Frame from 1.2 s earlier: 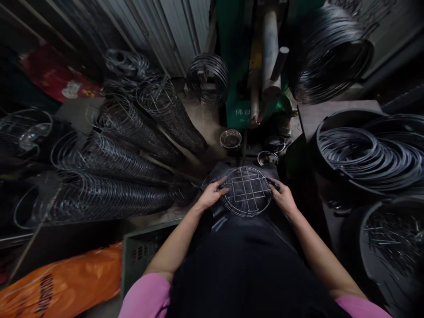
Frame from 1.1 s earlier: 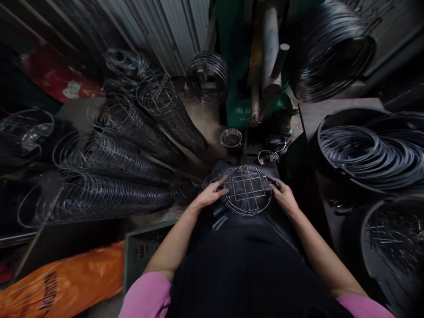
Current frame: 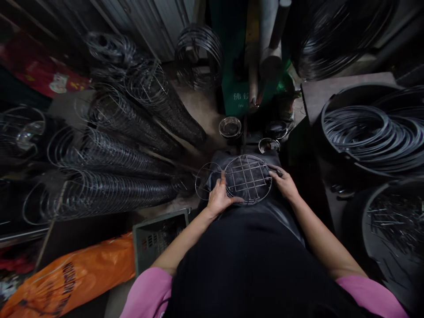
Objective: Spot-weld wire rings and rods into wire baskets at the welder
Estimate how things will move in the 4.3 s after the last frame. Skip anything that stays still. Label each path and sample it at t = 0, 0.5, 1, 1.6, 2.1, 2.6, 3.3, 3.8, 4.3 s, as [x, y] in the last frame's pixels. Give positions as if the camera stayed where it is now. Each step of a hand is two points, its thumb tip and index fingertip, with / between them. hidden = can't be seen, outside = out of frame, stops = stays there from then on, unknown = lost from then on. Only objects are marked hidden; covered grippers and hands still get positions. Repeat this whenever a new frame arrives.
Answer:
round wire basket: [247, 179] [248, 181] [248, 181] [249, 179] [249, 179] [249, 178] [249, 179] [249, 180] [254, 160]
wire ring with crossbars: [209, 182] [223, 171] [245, 154] [248, 177] [249, 176] [249, 176] hidden hidden hidden
bunch of short metal rods: [278, 172] [297, 164] [278, 172] [274, 160] [278, 167] [279, 168] [286, 154] [295, 161] [309, 161]
right hand: [269, 172]/[266, 167] [283, 161]/[280, 157] [266, 167]/[260, 164] [264, 159]/[260, 157] [267, 168]/[264, 161] [268, 169]/[268, 159] [281, 154]/[279, 151] [294, 157]/[295, 156] [298, 156]/[297, 153]

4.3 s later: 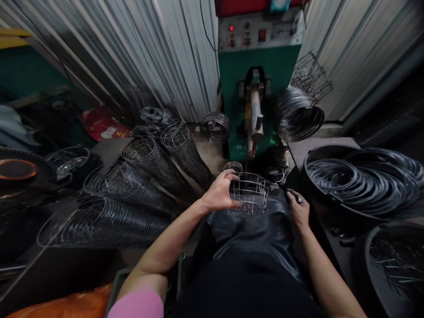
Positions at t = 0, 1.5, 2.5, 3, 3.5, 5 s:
round wire basket: [249, 192] [256, 180] [249, 167] [250, 161] [249, 162] [254, 173]
bunch of short metal rods: [297, 198] [267, 186] [260, 170] [266, 164] [264, 157] [273, 185]
left hand: [241, 204]/[240, 179] [254, 188]/[251, 169] [251, 169]/[248, 155] [250, 165]/[246, 150] [250, 159]/[245, 146] [249, 184]/[244, 158]
right hand: [287, 193]/[287, 191] [259, 187]/[254, 185] [258, 170]/[249, 166] [260, 162]/[258, 162] [259, 156]/[258, 157] [268, 191]/[265, 184]

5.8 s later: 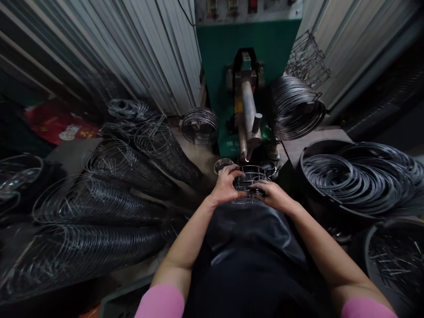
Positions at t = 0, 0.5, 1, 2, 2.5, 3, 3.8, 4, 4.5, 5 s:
round wire basket: [249, 184] [245, 179] [244, 178] [243, 165] [238, 168] [241, 173] [246, 183] [247, 182] stops
bunch of short metal rods: [261, 191] [256, 185] [256, 177] [283, 199] [284, 201] [283, 212] [259, 189] [258, 188] stops
left hand: [245, 194]/[244, 176] [242, 187]/[243, 169] [244, 179]/[243, 161] [241, 166]/[235, 148] [230, 174]/[219, 160] unknown
right hand: [253, 194]/[246, 188] [252, 185]/[244, 182] [253, 177]/[245, 174] [279, 193]/[280, 191] [281, 195]/[280, 192] [277, 208]/[274, 206] [253, 188]/[245, 185] [253, 189]/[244, 185] [255, 190]/[244, 186] [257, 187]/[244, 183]

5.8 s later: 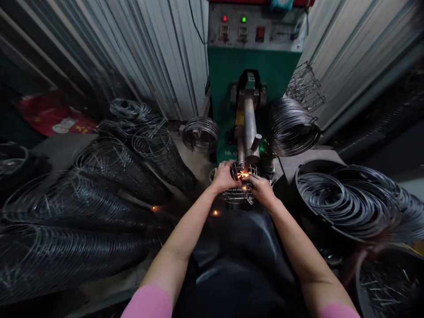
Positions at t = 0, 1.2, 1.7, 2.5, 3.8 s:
round wire basket: [240, 183] [238, 178] [239, 198] [245, 203] [240, 185]
bunch of short metal rods: [250, 185] [274, 214] [268, 220] [257, 212] [249, 188]
left hand: [242, 183]/[235, 162] [228, 183]/[217, 169] [234, 209]/[233, 183] [241, 212]/[239, 183] [239, 188]/[236, 164]
right hand: [249, 185]/[241, 180] [273, 207]/[273, 206] [261, 219]/[257, 215] [247, 214]/[244, 206] [251, 191]/[240, 185]

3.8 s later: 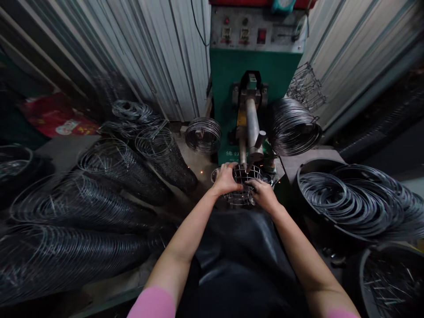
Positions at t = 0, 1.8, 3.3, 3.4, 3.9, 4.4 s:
round wire basket: [242, 185] [240, 176] [245, 198] [245, 196] [242, 188] [240, 184]
bunch of short metal rods: [252, 188] [272, 218] [257, 203] [256, 201] [254, 190] [254, 182]
left hand: [242, 188]/[238, 165] [233, 184]/[221, 163] [241, 206]/[239, 178] [240, 205]/[238, 177] [241, 194]/[238, 168] [242, 185]/[235, 162]
right hand: [253, 191]/[243, 185] [272, 213]/[270, 210] [250, 206]/[243, 202] [250, 204]/[243, 200] [248, 191]/[243, 188] [249, 181]/[246, 175]

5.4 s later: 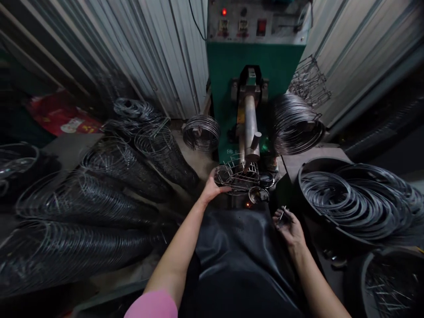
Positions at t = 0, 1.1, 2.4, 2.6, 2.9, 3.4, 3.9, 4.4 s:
round wire basket: hidden [244, 199] [240, 182] [239, 182] [241, 177] [242, 185] [242, 187] [243, 181]
bunch of short metal rods: [282, 216] [252, 208] [251, 184] [253, 182] [268, 203] [267, 237] [274, 205] [260, 161]
right hand: [283, 210]/[283, 209] [247, 207]/[240, 203] [249, 184]/[241, 181] [248, 182]/[245, 176] [261, 202]/[259, 198] [258, 236]/[257, 235] [264, 201]/[261, 200] [249, 161]/[251, 167]

